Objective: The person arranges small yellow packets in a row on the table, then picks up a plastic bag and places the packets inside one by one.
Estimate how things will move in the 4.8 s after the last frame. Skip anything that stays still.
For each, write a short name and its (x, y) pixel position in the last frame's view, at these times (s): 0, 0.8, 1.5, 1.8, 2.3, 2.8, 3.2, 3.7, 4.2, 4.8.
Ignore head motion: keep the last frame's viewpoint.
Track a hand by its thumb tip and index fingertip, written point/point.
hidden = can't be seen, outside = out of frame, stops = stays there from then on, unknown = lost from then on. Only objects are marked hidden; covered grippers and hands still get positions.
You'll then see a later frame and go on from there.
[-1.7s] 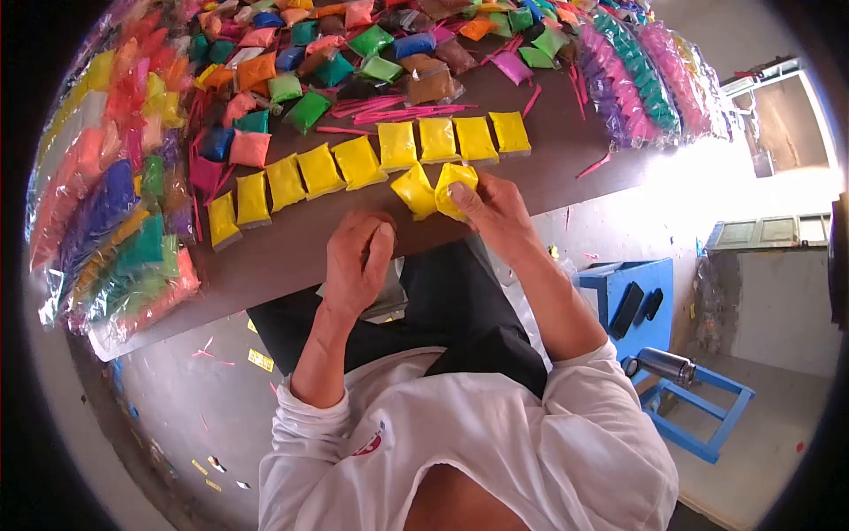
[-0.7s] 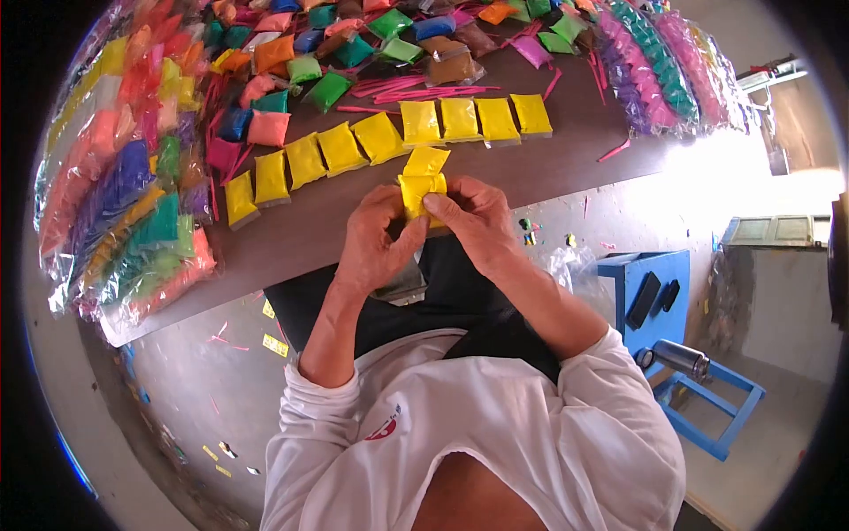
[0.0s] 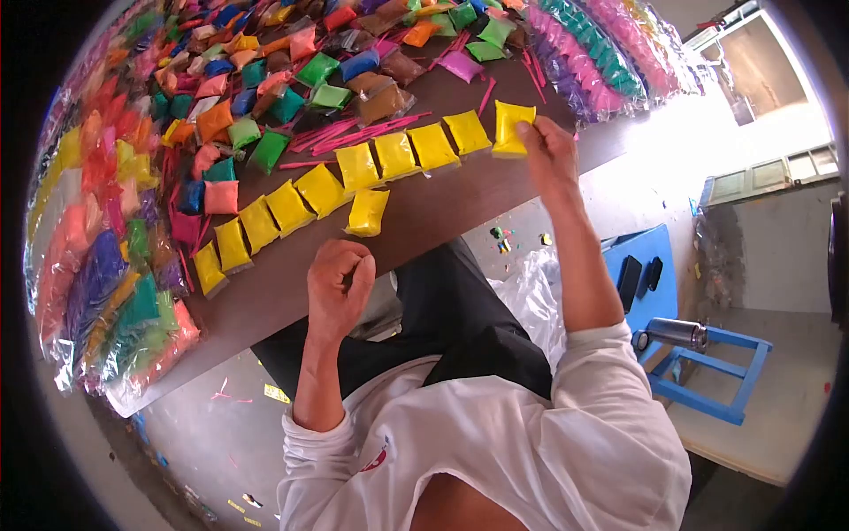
small yellow packet: (512, 129) (493, 127) stops
small yellow packet: (367, 212) (367, 212) (367, 218) (394, 226) (368, 243) (373, 241) (518, 149) (524, 120) stops
left hand: (369, 260)/(361, 271) (371, 257)/(368, 263) (368, 257)/(361, 266) (361, 257)/(362, 262) (373, 260)/(369, 256) (379, 259)/(372, 260) (378, 256)/(369, 267) (379, 254)/(373, 264) stops
right hand: (521, 124)/(526, 135) (508, 123)/(514, 121) (377, 229)/(394, 207) (399, 228)/(403, 215) (377, 251)/(378, 246) (384, 257)/(384, 251) (528, 157)/(519, 143) (536, 122)/(534, 117) (538, 134)/(537, 114) (540, 129)/(539, 103)

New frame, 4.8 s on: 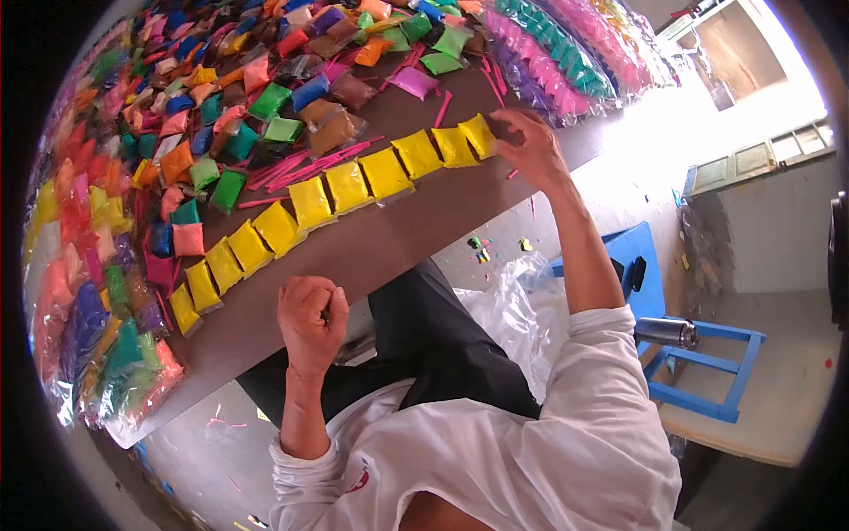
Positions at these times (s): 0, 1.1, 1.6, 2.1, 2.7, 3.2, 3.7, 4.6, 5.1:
small yellow packet: (139, 173) (139, 173) hidden hidden (303, 257) (311, 281) (314, 270) (503, 130) hidden
left hand: (339, 291)/(332, 302) (324, 308)/(316, 319) (332, 317)/(328, 274) (337, 312)/(332, 285) (294, 297)/(316, 293) (308, 297)/(322, 289) (315, 294)/(319, 295) (333, 295)/(330, 303) (332, 295)/(329, 303)
right hand: (498, 143)/(496, 114) (177, 190)/(172, 176) (127, 190)/(133, 174) (123, 163)/(130, 152) (325, 264)/(325, 246) (326, 272)/(324, 277) (319, 281)/(317, 281) (512, 120)/(518, 109) (472, 137)/(467, 111)

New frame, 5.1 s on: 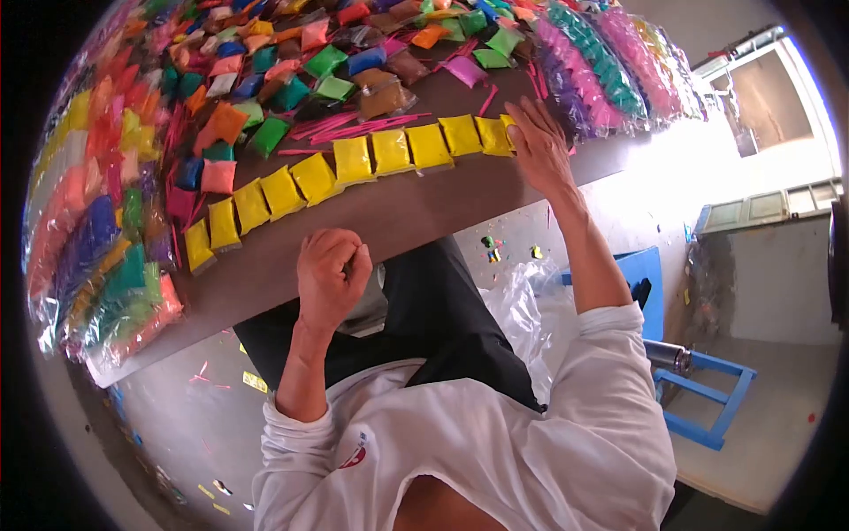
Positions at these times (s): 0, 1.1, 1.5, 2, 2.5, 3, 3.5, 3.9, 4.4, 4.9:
left hand: (362, 248)/(357, 256) (357, 257)/(351, 263) (357, 257)/(349, 262) (355, 265)/(348, 260) (364, 266)/(359, 250) (362, 262)/(356, 260) (364, 250)/(358, 258) (364, 248)/(357, 252) (372, 262)/(357, 265) (371, 258)/(365, 259)
right hand: (514, 128)/(513, 104) (365, 159)/(353, 132) (329, 191)/(314, 165) (267, 215)/(249, 193) (227, 293)/(213, 284) (353, 280)/(348, 270) (459, 180)/(467, 170) (441, 167)/(456, 151) (439, 172)/(453, 155) (441, 167)/(456, 161)

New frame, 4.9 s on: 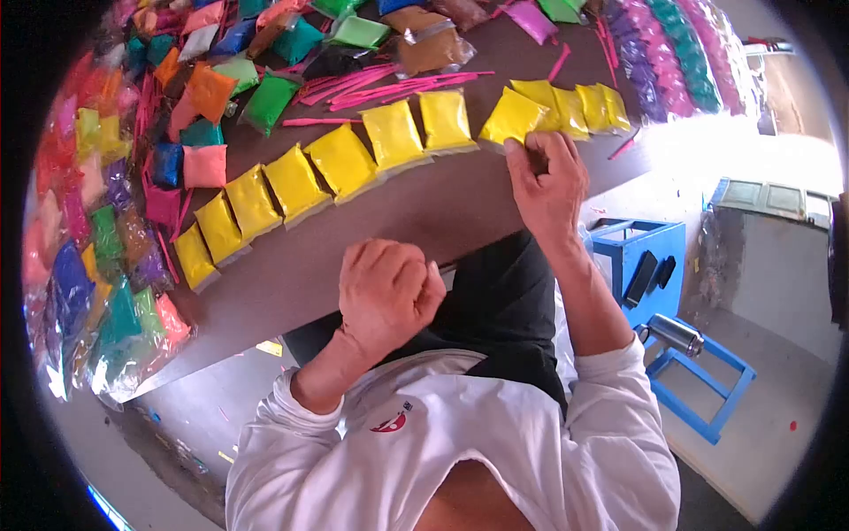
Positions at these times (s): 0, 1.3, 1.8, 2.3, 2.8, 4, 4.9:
small yellow packet: (512, 118) (462, 344) (465, 326) (446, 320) (447, 323) (438, 322) (432, 321)
left hand: (425, 269)/(419, 274) (431, 313)/(478, 315) (432, 329)/(451, 310) (428, 327)/(448, 302) (431, 327)/(448, 305) (423, 320)/(436, 296) (416, 319)/(431, 296)
right hand: (511, 148)/(531, 143) (490, 335)/(492, 346) (486, 362)/(471, 333) (494, 318)/(467, 308) (496, 311)/(464, 303) (485, 309)/(457, 308) (479, 314)/(452, 310)

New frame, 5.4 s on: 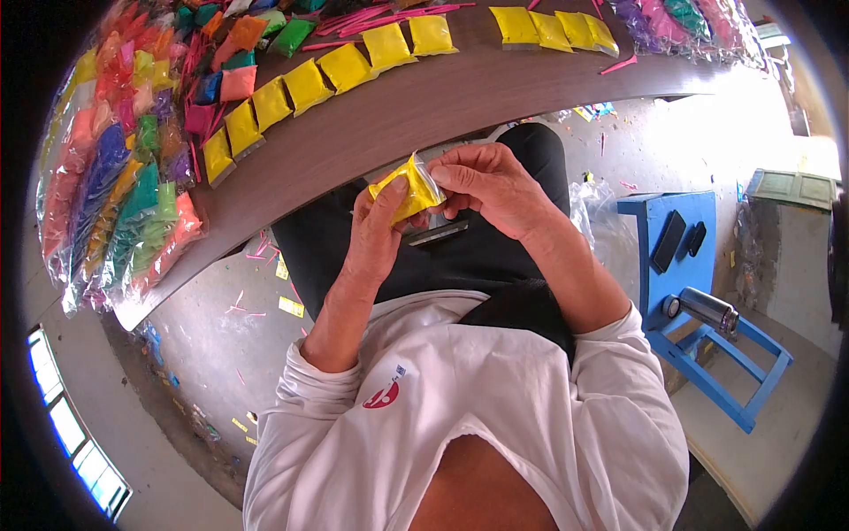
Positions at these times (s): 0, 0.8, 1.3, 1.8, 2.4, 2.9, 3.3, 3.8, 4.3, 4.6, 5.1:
small yellow packet: (409, 189) (410, 189) (410, 190) (409, 189) (411, 190) (411, 191) (410, 193) (409, 197) (415, 202) (418, 206) (418, 211)
left hand: (391, 179)/(416, 178) (398, 181)/(419, 181) (399, 182)/(420, 183) (399, 183)/(416, 182) (399, 183)/(420, 184) (400, 184)/(415, 184) (400, 185)/(418, 187) (404, 190)/(420, 190) (413, 195)/(432, 193) (414, 200)/(436, 197) (416, 203)/(436, 203)
right hand: (443, 164)/(423, 172) (438, 166)/(426, 176) (441, 165)/(424, 174) (431, 169)/(425, 174) (440, 167)/(429, 178) (435, 174)/(428, 179) (436, 179)/(431, 183) (437, 187)/(434, 191) (443, 191)/(432, 198) stops

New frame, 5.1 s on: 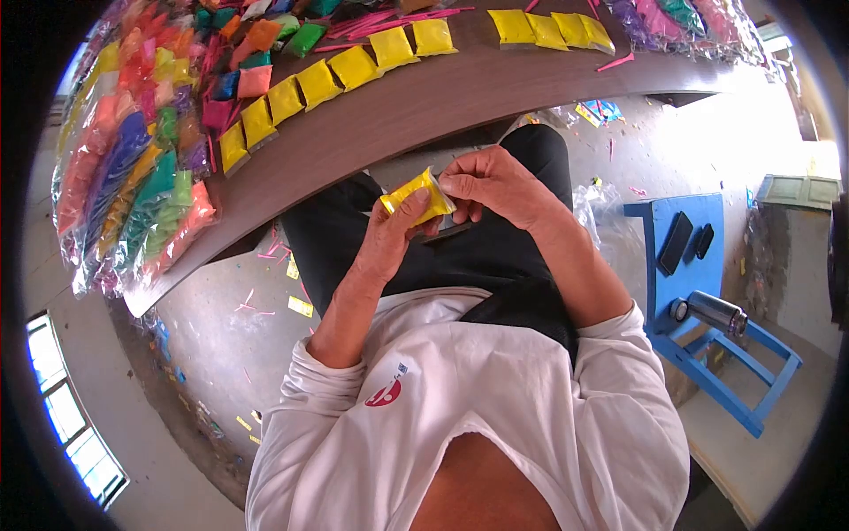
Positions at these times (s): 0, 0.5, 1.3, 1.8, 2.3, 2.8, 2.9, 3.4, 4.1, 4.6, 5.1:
right hand: (442, 179)/(436, 191) (445, 189)/(439, 198) (439, 189)/(434, 196) (440, 193)/(436, 200) (437, 199)/(440, 204) (439, 211)/(444, 208) (439, 213)/(443, 211) (446, 200)/(442, 212) (448, 200)/(446, 199) (454, 200)/(442, 196) (445, 224)/(447, 194)

